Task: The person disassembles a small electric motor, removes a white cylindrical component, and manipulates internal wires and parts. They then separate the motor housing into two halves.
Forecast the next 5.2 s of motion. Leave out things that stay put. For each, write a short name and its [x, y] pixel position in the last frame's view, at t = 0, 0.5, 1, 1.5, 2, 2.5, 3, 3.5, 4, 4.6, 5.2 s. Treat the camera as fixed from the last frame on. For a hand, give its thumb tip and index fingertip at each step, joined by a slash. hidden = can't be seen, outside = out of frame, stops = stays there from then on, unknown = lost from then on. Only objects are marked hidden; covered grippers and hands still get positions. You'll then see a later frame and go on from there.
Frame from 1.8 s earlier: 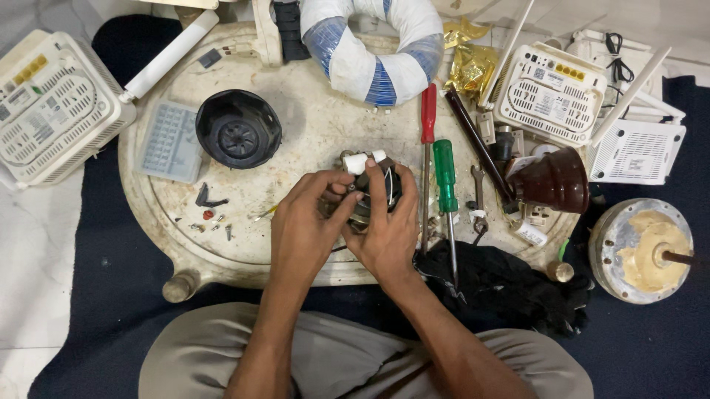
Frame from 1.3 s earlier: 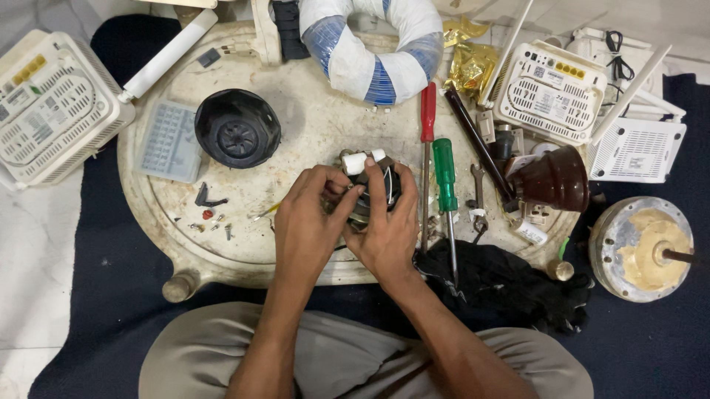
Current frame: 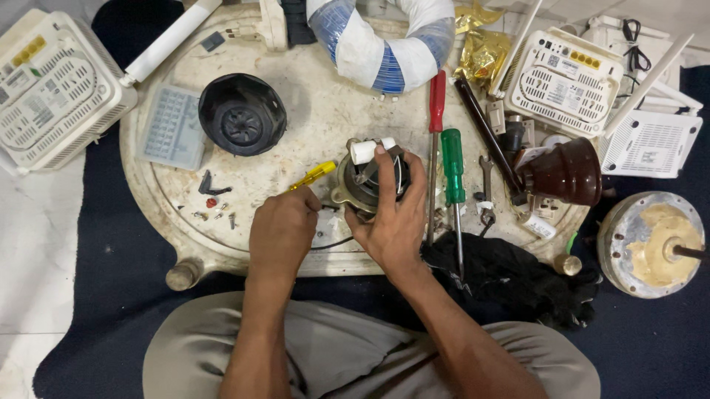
left hand: [312, 208]/[315, 206] [315, 205]/[319, 205] [370, 187]/[363, 159] [358, 182]/[361, 162] [381, 208]/[385, 187] [360, 210]/[374, 190] [375, 209]/[373, 193] [372, 212]/[377, 191] [373, 218]/[374, 192] stops
right hand: [349, 208]/[380, 150] [348, 208]/[381, 150] [343, 207]/[398, 156] [348, 210]/[418, 146] [374, 204]/[394, 148] [367, 218]/[380, 152] [368, 217]/[409, 160] [369, 215]/[377, 204] [371, 216]/[379, 207] [368, 219]/[393, 145] [368, 218]/[384, 153]

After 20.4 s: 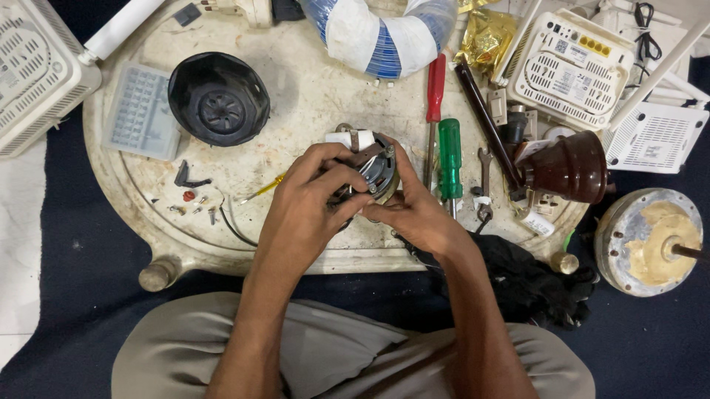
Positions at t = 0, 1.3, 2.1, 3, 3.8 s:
left hand: [369, 202]/[361, 184] [375, 203]/[362, 182] [376, 210]/[366, 180] [373, 192]/[359, 180] [305, 218]/[313, 217]

